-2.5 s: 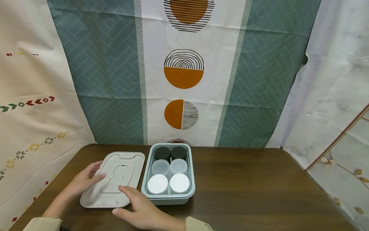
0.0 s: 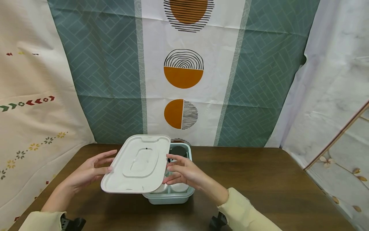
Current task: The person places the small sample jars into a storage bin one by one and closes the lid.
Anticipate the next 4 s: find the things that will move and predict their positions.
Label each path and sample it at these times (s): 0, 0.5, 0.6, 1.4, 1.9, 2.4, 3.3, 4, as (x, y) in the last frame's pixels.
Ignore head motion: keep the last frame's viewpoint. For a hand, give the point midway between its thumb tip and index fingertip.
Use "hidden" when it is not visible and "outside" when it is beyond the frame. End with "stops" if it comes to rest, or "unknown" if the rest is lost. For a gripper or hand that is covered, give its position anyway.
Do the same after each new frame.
white plastic bin lid: (140, 162) (163, 158) (166, 158) (168, 138) (165, 145) (167, 156) (167, 163) hidden
left hand: (113, 160) (136, 157) (140, 157) (136, 145) (132, 149) (139, 154) (144, 163) unknown
right hand: (165, 162) (184, 158) (187, 157) (194, 146) (194, 147) (191, 150) (184, 160) unknown

